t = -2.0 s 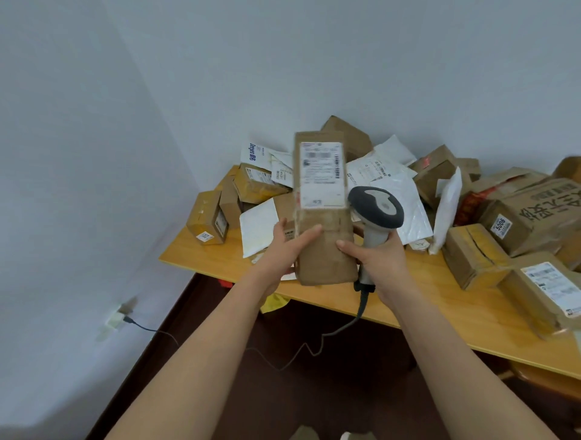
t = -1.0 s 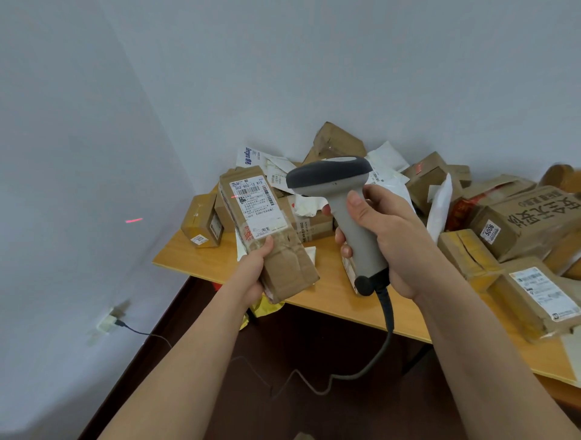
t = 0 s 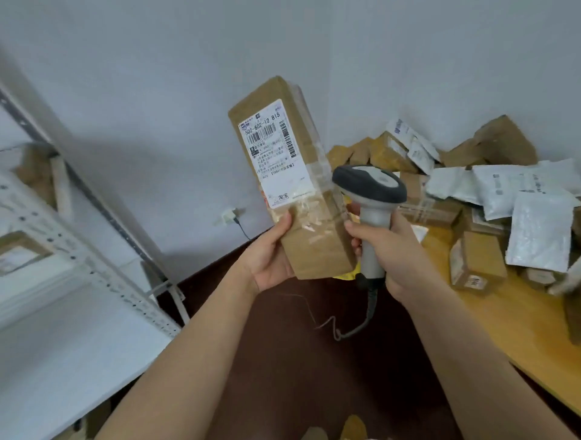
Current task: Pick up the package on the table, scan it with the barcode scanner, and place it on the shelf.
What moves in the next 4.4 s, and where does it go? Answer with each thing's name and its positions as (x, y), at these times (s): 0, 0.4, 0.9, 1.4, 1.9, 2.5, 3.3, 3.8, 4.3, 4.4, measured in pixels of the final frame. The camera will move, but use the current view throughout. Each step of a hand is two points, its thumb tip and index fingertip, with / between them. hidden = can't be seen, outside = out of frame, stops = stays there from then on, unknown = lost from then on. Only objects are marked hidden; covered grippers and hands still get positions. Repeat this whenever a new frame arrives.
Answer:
gray corded barcode scanner: (373, 214) (72, 336) outside outside outside outside (353, 264) (377, 163) (375, 156) (374, 150)
long narrow cardboard box: (292, 180) outside outside outside outside stops
left hand: (297, 213)/(324, 222) outside/(44, 339) outside outside outside outside (281, 197)/(291, 205) (332, 166)/(319, 164) (342, 167)/(320, 161) (339, 159)/(323, 166)
right hand: (344, 221)/(349, 206) (30, 373)/(39, 343) outside outside outside outside (328, 255)/(342, 251) (364, 160)/(367, 165) (367, 150)/(375, 153) (369, 143)/(372, 148)

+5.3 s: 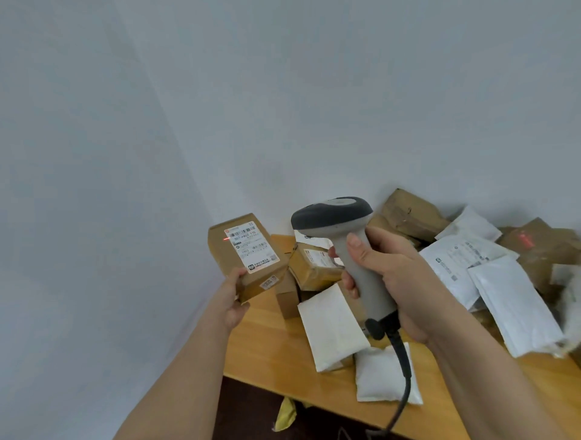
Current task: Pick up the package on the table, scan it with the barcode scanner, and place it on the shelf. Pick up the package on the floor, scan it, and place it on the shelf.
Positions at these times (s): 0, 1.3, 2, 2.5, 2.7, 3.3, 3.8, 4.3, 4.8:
gray corded barcode scanner: (351, 249) outside hidden hidden hidden hidden outside outside outside
small brown box with white label: (248, 256) (204, 328) outside outside stops
left hand: (249, 270)/(249, 273) (210, 403)/(198, 357) unknown
right hand: (340, 239)/(332, 240) (444, 424)/(400, 412) unknown

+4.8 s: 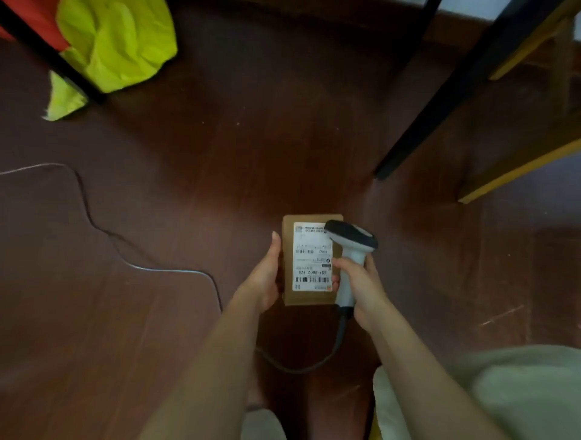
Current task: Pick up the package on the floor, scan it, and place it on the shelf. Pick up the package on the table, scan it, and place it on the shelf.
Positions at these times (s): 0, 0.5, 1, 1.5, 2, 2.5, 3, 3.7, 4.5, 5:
small brown box with white label: (311, 259) (241, 166) hidden hidden hidden hidden hidden hidden hidden hidden

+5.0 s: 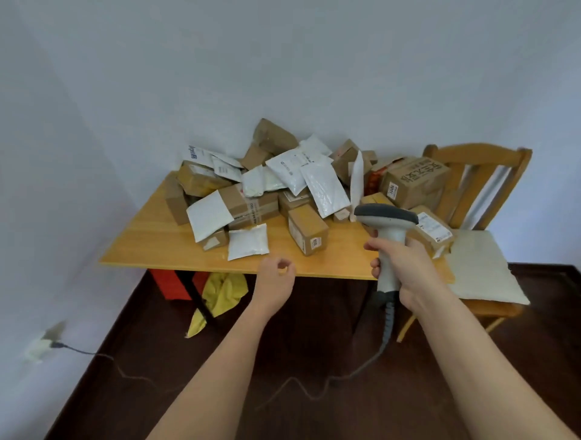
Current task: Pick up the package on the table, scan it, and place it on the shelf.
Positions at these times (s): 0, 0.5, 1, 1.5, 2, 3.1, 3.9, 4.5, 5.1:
gray corded barcode scanner: (390, 240) (346, 211) (314, 220) (323, 186) (341, 135) (326, 97) (353, 81) (353, 101) outside
small taped box with yellow-cornered label: (308, 229) (308, 229) (303, 224) (297, 201) (302, 133) (266, 135) (278, 139) (267, 163) outside
left hand: (293, 261)/(293, 264) (284, 234)/(289, 237) (291, 234)/(297, 230) (287, 193)/(283, 198) (305, 138)/(299, 140) (276, 142)/(268, 145) (285, 148)/(277, 150) (274, 176)/(270, 178) outside
right hand: (365, 243)/(369, 236) (332, 217)/(339, 212) (301, 231)/(317, 219) (307, 191)/(317, 186) (326, 134)/(330, 137) (318, 90)/(314, 100) (349, 69)/(338, 89) (347, 92)/(330, 107) outside

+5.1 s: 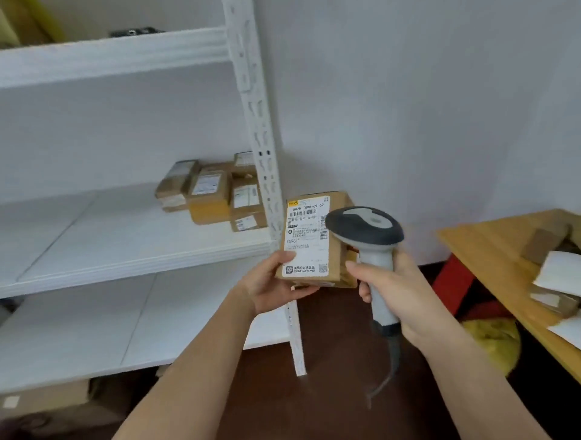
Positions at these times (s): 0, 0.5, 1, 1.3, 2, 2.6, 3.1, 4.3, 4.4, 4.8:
gray corded barcode scanner: (373, 256) (203, 229) (215, 209) (217, 208) (358, 257) outside outside outside outside outside
small taped box with yellow-cornered label: (318, 239) (180, 248) (196, 226) (200, 222) stops
left hand: (307, 258)/(313, 249) (164, 249)/(172, 252) (179, 208)/(179, 222) (181, 205)/(178, 218) (312, 201)/(309, 202) outside outside outside outside outside
right hand: (344, 263)/(350, 251) (190, 235)/(193, 225) (203, 218)/(209, 208) (206, 215)/(212, 203) (342, 250)/(351, 246) outside outside outside outside outside

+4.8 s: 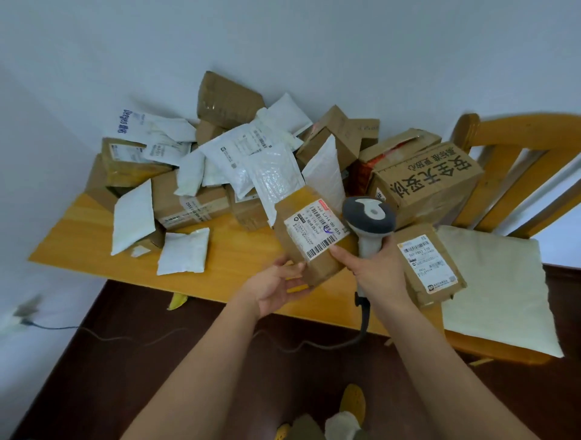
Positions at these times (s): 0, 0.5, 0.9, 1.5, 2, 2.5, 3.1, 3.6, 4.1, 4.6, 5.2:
gray corded barcode scanner: (369, 236) (347, 176) (306, 204) (265, 215) (210, 216) outside hidden hidden hidden hidden hidden
yellow-taped box with red-marked label: (313, 234) (285, 211) (230, 191) (195, 188) (129, 267) outside hidden hidden hidden hidden hidden
left hand: (310, 268)/(309, 253) (247, 203)/(259, 200) (202, 198)/(191, 190) (167, 200)/(159, 198) (80, 257)/(120, 256) outside unknown
right hand: (328, 245)/(363, 221) (307, 216)/(339, 157) (280, 193)/(282, 200) (224, 196)/(230, 211) (152, 232)/(188, 208) outside unknown

